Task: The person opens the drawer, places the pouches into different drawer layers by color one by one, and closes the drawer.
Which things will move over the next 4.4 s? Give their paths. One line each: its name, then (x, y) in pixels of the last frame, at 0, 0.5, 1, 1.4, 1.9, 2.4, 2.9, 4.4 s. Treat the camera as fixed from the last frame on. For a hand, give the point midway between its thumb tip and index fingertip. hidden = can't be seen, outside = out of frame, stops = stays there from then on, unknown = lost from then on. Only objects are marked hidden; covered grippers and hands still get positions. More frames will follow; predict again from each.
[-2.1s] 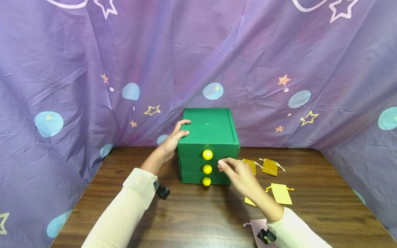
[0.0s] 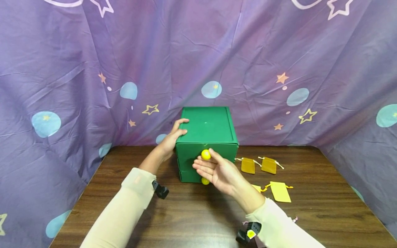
green drawer with yellow knob: (207, 151) (207, 153) (207, 156) (207, 158) (207, 162) (207, 165) (207, 169) (208, 170)
right hand: (210, 152) (210, 156) (210, 161) (210, 164) (210, 169) (210, 175) (210, 182) (245, 182)

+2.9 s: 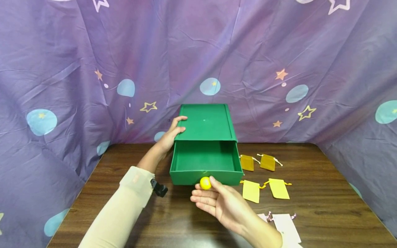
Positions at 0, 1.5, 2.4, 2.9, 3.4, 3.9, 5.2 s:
right hand: (209, 180) (244, 179) (251, 166) (251, 164) (251, 162) (250, 161) (251, 166)

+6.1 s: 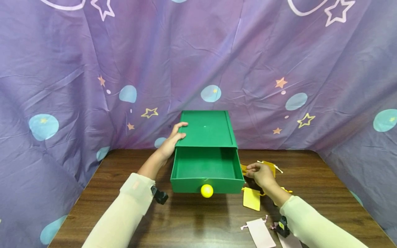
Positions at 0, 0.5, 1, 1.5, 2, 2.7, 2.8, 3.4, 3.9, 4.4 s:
mustard drawstring pouch: (246, 169) (246, 169) (247, 169) (249, 170) (251, 170) (252, 169) (252, 169) (251, 166) (248, 164) (243, 162)
right hand: (251, 171) (253, 170) (254, 171) (257, 170) (258, 170) (259, 169) (259, 169) (258, 165) (254, 164) (250, 162)

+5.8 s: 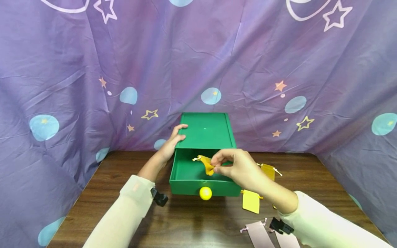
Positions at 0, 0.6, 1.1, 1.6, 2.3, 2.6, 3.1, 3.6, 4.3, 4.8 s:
mustard drawstring pouch: (208, 165) (196, 170) stops
right hand: (218, 167) (207, 170) (204, 171) (203, 169) (206, 168) (209, 172) (219, 174) (233, 172) (249, 166) (260, 162)

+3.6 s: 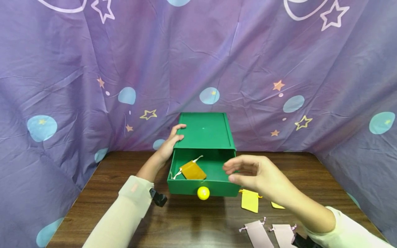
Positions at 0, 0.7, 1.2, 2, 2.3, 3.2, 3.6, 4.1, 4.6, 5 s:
right hand: (231, 171) (248, 165) (258, 162) (265, 159) (268, 159) (270, 162) (271, 164) (272, 166) (273, 170) (274, 173)

